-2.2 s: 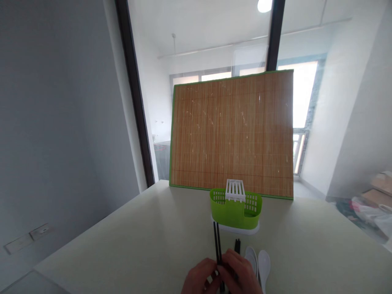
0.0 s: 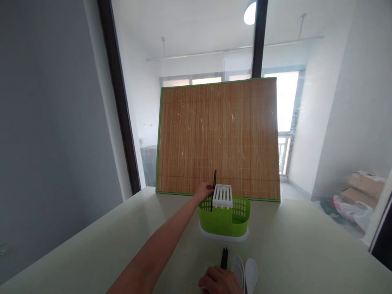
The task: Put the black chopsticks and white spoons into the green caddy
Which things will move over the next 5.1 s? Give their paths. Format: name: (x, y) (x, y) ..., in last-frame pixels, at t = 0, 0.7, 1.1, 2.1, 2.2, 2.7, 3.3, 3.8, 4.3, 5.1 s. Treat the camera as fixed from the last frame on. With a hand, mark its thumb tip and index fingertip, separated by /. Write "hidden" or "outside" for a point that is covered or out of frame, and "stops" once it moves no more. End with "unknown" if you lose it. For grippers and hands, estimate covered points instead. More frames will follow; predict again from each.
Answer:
pair of black chopsticks: (224, 260) (224, 260) (224, 260) hidden hidden (205, 279) (198, 264) (202, 256) (209, 256) (200, 182)
left hand: (214, 191)/(214, 190) (211, 196)/(210, 195) (214, 196)/(213, 195) (212, 268)/(212, 266) (220, 284)/(218, 275) (208, 273)/(205, 270) (187, 271)/(191, 268) (206, 250)/(210, 246) (209, 260)/(210, 258) (201, 181)/(200, 180)
right hand: (200, 285)/(203, 286) (200, 288)/(205, 291) (200, 289)/(206, 291) (218, 267)/(212, 263) (217, 268)/(211, 265) (215, 279)/(207, 279) (215, 289)/(210, 291) outside/(199, 275) (208, 286)/(208, 289) (212, 286)/(203, 279)

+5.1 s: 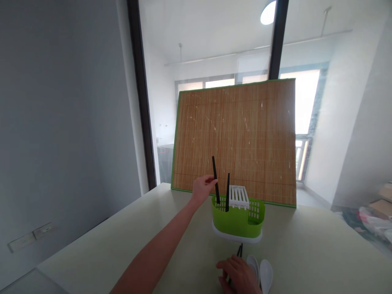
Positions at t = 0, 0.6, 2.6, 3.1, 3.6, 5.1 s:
pair of black chopsticks: (216, 180) (225, 193) stops
pair of black chopsticks: (239, 253) (239, 253) (228, 259) (229, 258) (223, 260) (222, 193)
left hand: (217, 180)/(215, 179) (226, 193)/(225, 192) unknown
right hand: (226, 279)/(218, 271) (216, 282)/(218, 275) (223, 264)/(225, 277) (227, 272)/(223, 263) (220, 275)/(223, 282) (221, 276)/(219, 282)

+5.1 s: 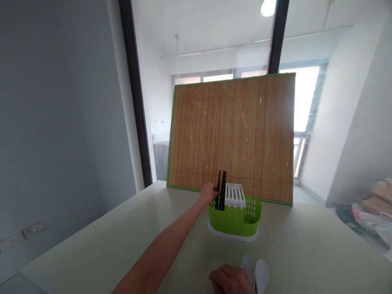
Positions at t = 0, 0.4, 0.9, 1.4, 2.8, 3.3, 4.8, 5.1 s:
white soup spoon: (246, 265) (246, 265) hidden hidden (226, 245) (213, 184) (215, 195) (215, 195)
left hand: (219, 192)/(217, 193) (219, 192)/(218, 192) (215, 214)/(217, 210) (244, 270)/(244, 277) (221, 231)/(224, 228) (208, 172)/(209, 170) (244, 263)/(247, 254) (250, 262)/(246, 266)
right hand: (214, 277)/(213, 283) (215, 277)/(213, 282) (226, 263)/(221, 258) (231, 260)/(225, 255) (224, 263)/(222, 256) (223, 267)/(220, 258) (225, 268)/(225, 274) (225, 270)/(222, 271)

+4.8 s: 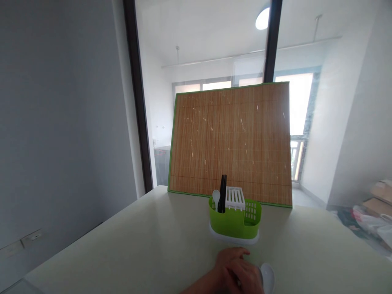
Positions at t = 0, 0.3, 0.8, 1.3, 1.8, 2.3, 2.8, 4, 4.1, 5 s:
white soup spoon: hidden hidden (233, 245) (233, 251) (214, 190) (216, 197) stops
white soup spoon: (268, 278) (268, 278) (268, 278) (268, 278) (268, 278) (268, 278) (268, 278) (262, 283) (255, 273) (229, 248)
left hand: (246, 266)/(249, 257) (252, 265)/(249, 269) (226, 234)/(228, 235) (224, 238)/(226, 235) (207, 183)/(206, 181) (214, 192)/(212, 194) (218, 218)/(219, 212) (228, 255)/(231, 252) (228, 254)/(231, 251) (235, 261)/(232, 270)
right hand: (228, 270)/(227, 276) (227, 272)/(225, 273) (235, 254)/(238, 239) (228, 259)/(232, 268) (227, 264)/(225, 253) (225, 269)/(222, 261) (226, 269)/(221, 264) (257, 267)/(256, 265) (253, 255)/(252, 256) (234, 251)/(229, 242)

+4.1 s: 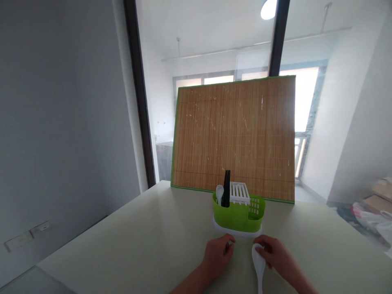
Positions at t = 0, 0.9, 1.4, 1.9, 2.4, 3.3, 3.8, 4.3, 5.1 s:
white soup spoon: (259, 264) (234, 241) (239, 240) (221, 187) (220, 192) (218, 194) (218, 194) (218, 194) (252, 195)
green utensil caddy: (239, 212) (239, 212) (239, 212) (239, 212) (239, 212) (239, 212) (239, 212) (236, 210) (273, 214)
left hand: (231, 246)/(235, 244) (239, 253)/(236, 261) (237, 242)/(237, 232) (215, 180)/(214, 176) (220, 184)/(220, 182) (225, 230)/(222, 236) (228, 251)/(224, 256) stops
right hand: (257, 247)/(255, 248) (238, 243)/(234, 235) (241, 243)/(238, 237) (242, 245)/(237, 237) (236, 249)/(231, 245) (233, 257)/(226, 255) (237, 250)/(231, 248) (251, 222)/(249, 220) (294, 226)/(292, 225)

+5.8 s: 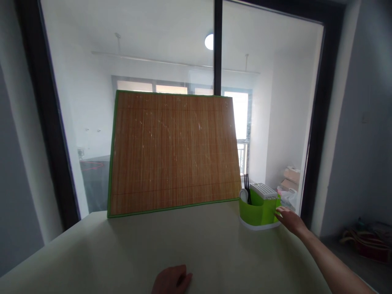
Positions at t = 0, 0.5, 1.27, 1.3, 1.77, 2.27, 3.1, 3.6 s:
white soup spoon: (244, 196) (244, 196) (244, 196) (244, 196) (244, 196) (244, 196) (244, 196) (233, 200)
green utensil caddy: (260, 209) (260, 208) (260, 208) (260, 208) (260, 208) (260, 208) (261, 208) (251, 216)
left hand: (189, 274)/(182, 285) (189, 274)/(182, 285) (188, 274)/(182, 285) (188, 274)/(182, 285) (188, 274)/(182, 285) (189, 273)/(181, 285) (253, 217)/(251, 203) (239, 216)/(239, 214)
right hand: (276, 214)/(273, 212) (268, 224)/(266, 221) (197, 290)/(201, 290) stops

